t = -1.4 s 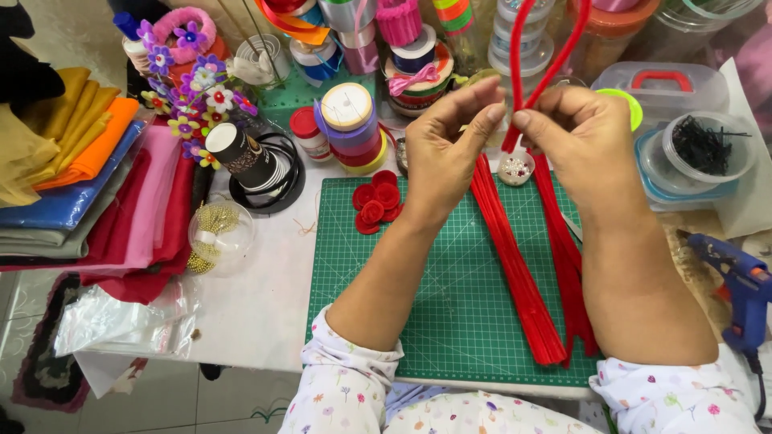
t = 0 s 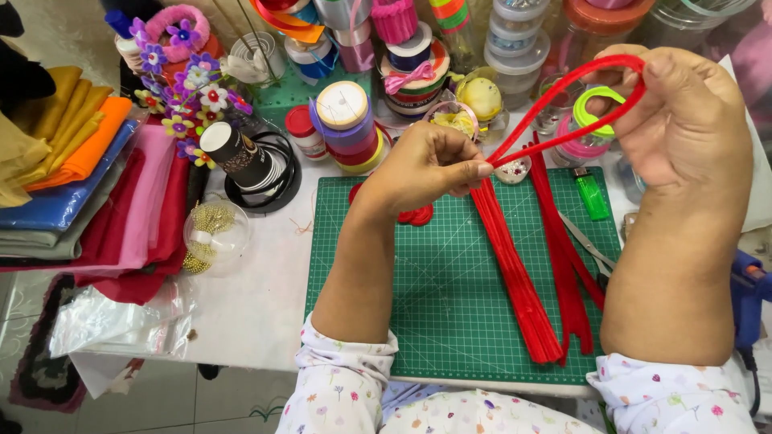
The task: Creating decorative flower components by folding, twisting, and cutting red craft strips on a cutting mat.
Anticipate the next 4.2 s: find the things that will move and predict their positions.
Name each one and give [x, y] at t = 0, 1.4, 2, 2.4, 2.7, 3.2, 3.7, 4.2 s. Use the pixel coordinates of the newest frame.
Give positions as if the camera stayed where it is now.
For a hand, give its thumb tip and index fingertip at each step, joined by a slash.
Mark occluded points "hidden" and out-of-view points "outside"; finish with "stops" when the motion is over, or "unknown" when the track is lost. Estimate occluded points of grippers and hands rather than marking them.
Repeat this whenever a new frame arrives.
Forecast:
red pipe cleaner: [567, 111] [631, 111] [619, 114] [608, 116] [602, 127] [549, 134] [456, 102] [431, 108]
left hand: [492, 168]/[478, 181] [528, 190]/[514, 204] [529, 186]/[513, 197] [528, 186]/[508, 197] [528, 193]/[510, 202] [528, 152]/[532, 175] [464, 95]/[488, 91] [446, 84]/[470, 86]
right hand: [649, 62]/[617, 58] [752, 74]/[683, 45] [733, 59]/[681, 69] [724, 53]/[671, 67] [718, 59]/[664, 75] [603, 84]/[563, 107] [551, 170]/[560, 177] [570, 185]/[580, 200]

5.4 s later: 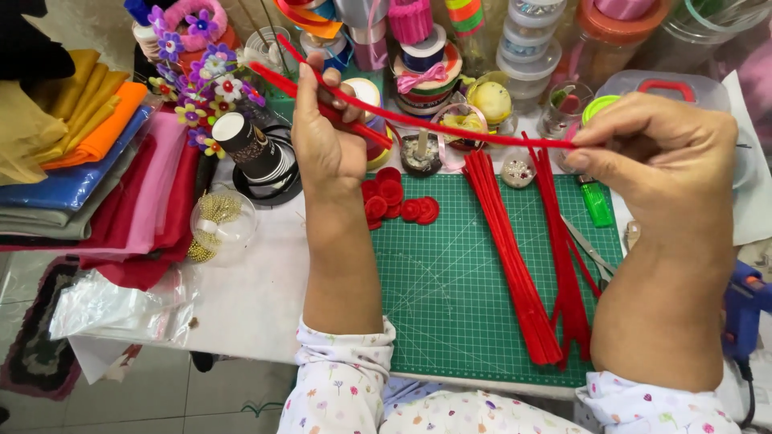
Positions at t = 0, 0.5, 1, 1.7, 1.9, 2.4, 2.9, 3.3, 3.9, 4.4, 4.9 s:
red pipe cleaner: [320, 106] [478, 127] [492, 134] [435, 105] [476, 137] [459, 126] [391, 123] stops
red pipe cleaner: [416, 123] [503, 227] [517, 225] [492, 205] [500, 218] [509, 168] [474, 107] [484, 110] [475, 110] [470, 106] [451, 109]
left hand: [305, 67]/[320, 55] [521, 127]/[538, 134] [536, 134]/[549, 140] [460, 89]/[480, 77] [534, 162]/[530, 125] [517, 125]/[515, 124] [394, 75]/[409, 77] [408, 88]/[430, 83] [397, 87]/[412, 85] [394, 84]/[412, 87] [377, 76]/[392, 71]
right hand: [558, 153]/[581, 139] [559, 130]/[572, 94] [579, 116]/[584, 83] [565, 129]/[578, 117] [539, 141]/[546, 136] [535, 132]/[530, 97] [492, 153]/[519, 95] [504, 158]/[531, 87] [501, 165]/[533, 90] [506, 134]/[533, 91] [494, 146]/[518, 124]

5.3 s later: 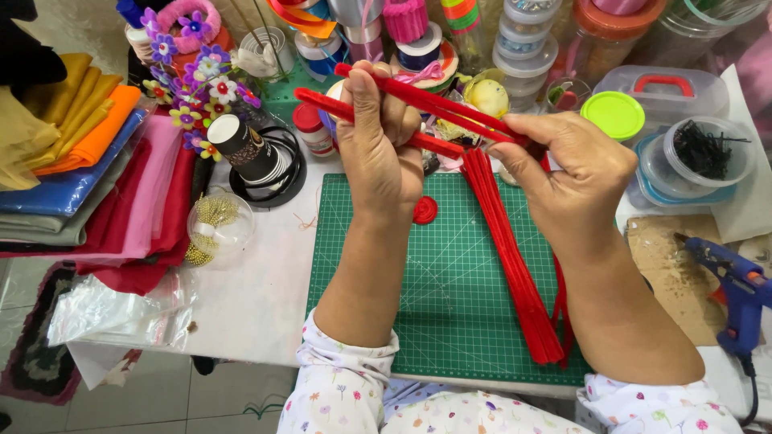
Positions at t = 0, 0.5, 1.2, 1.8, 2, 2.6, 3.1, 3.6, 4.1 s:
red pipe cleaner: [379, 123] [373, 121] [362, 112] [399, 138] [423, 121] [361, 127] [315, 125] [311, 127] [332, 118]
red pipe cleaner: [434, 104] [423, 104] [418, 105] [398, 142] [424, 124] hidden hidden hidden hidden
red pipe cleaner: hidden hidden hidden [552, 183] [544, 183] [475, 116] [402, 101] [408, 99] [440, 111]
left hand: [358, 72]/[382, 76] [349, 74]/[369, 70] [339, 69]/[354, 62] [389, 67]/[396, 100] [471, 96]/[479, 81] [374, 65]/[370, 57] [295, 60]/[313, 64] [284, 66]/[289, 68] [336, 56]/[340, 46]
right hand: [491, 140]/[511, 119] [488, 141]/[504, 132] [554, 137]/[553, 122] [547, 168]/[554, 179] [535, 142]/[536, 151] [543, 146]/[534, 120] [532, 142]/[524, 114] [510, 154]/[518, 127] [567, 132]/[566, 127]

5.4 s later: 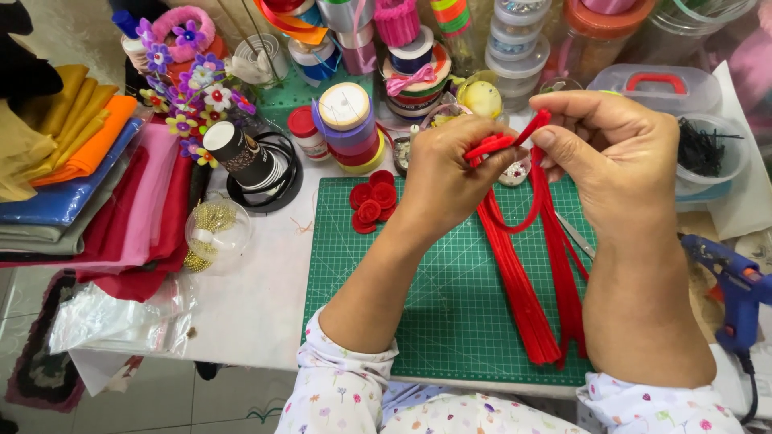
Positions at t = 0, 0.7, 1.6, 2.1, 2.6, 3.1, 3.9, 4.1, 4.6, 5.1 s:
red pipe cleaner: [485, 149] [477, 148] [401, 141] [390, 144] [391, 145] [388, 145] [383, 140] [395, 135] stops
red pipe cleaner: [513, 227] [498, 190] [470, 117] [443, 105] [447, 104] [427, 109] [421, 106] [406, 127] hidden hidden
left hand: [526, 151]/[518, 138] [509, 141]/[524, 131] [403, 80]/[424, 79] [361, 80]/[380, 71] [362, 83]/[381, 76] [353, 81]/[367, 72] [355, 78]/[370, 68] [373, 80]/[378, 72] [344, 87]/[376, 79] [352, 81]/[378, 89]
right hand: [533, 127]/[537, 102] [525, 140]/[542, 130] [459, 160]/[518, 81] [460, 154]/[509, 95] [468, 137]/[509, 94] [471, 142]/[491, 117] [483, 137]/[483, 119] [477, 153]/[475, 135] [542, 156]/[545, 153] [549, 182]/[548, 176]

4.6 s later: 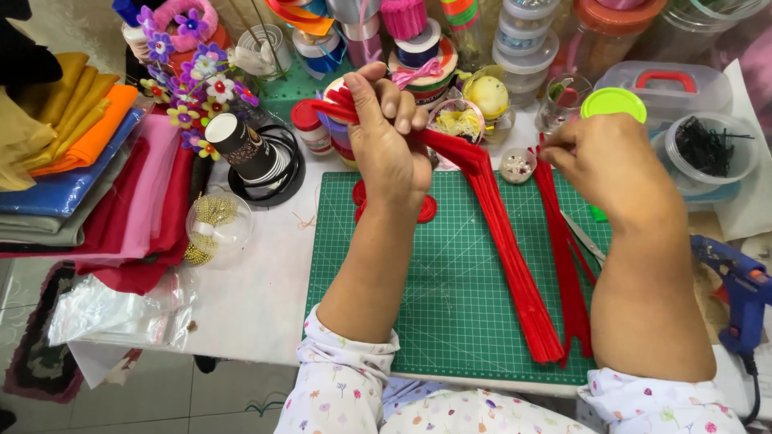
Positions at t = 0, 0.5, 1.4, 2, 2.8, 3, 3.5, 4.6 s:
red pipe cleaner: [404, 130] [407, 131] [434, 121] [332, 119] [492, 139] [495, 140] [499, 149] [464, 149]
red pipe cleaner: hidden hidden [513, 129] [440, 117] [520, 210] [520, 211] [517, 224] [517, 65]
left hand: [350, 78]/[383, 71] [359, 72]/[385, 81] [487, 88]/[493, 91] [302, 57]/[315, 54] [538, 141]/[536, 132] [542, 143]/[540, 138] [543, 151]/[541, 150] [512, 134]/[513, 154]
right hand: [550, 152]/[552, 149] [555, 178]/[553, 173] [503, 135]/[507, 112] [582, 147]/[576, 125] [569, 110]/[569, 75] [563, 113]/[558, 86] [558, 120]/[555, 103] [526, 137]/[523, 148]

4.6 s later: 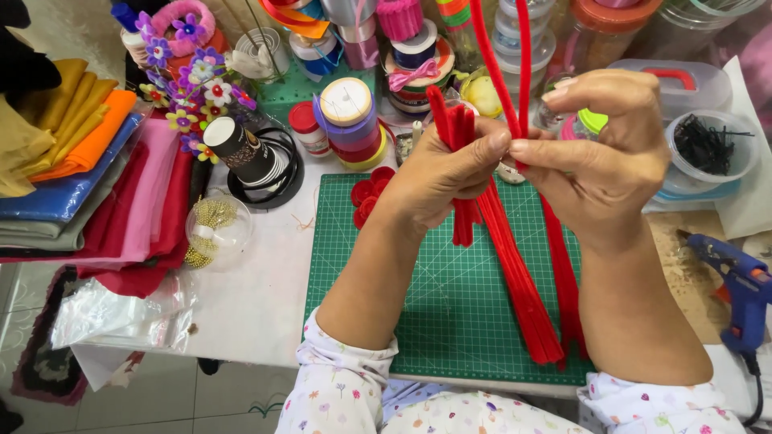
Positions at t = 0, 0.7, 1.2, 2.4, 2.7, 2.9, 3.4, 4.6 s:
red pipe cleaner: [458, 151] [457, 137] [472, 157] [485, 177] [478, 173] [474, 171] [451, 127] [452, 141]
red pipe cleaner: [509, 66] [559, 67] [577, 114] [619, 158] [619, 152] [610, 150] [557, 161] hidden
left hand: [505, 136]/[507, 156] [500, 153]/[487, 171] [511, 176]/[487, 194] [518, 214]/[505, 227] [513, 207]/[500, 219] [507, 205]/[503, 211] [500, 188]/[497, 128] [504, 161]/[507, 133]
right hand: [520, 139]/[516, 149] [635, 61]/[663, 27] [649, 66]/[653, 56] [720, 118]/[679, 108] [717, 115]/[687, 103] [710, 108]/[683, 99] [601, 109]/[599, 98] [541, 183]/[551, 188]

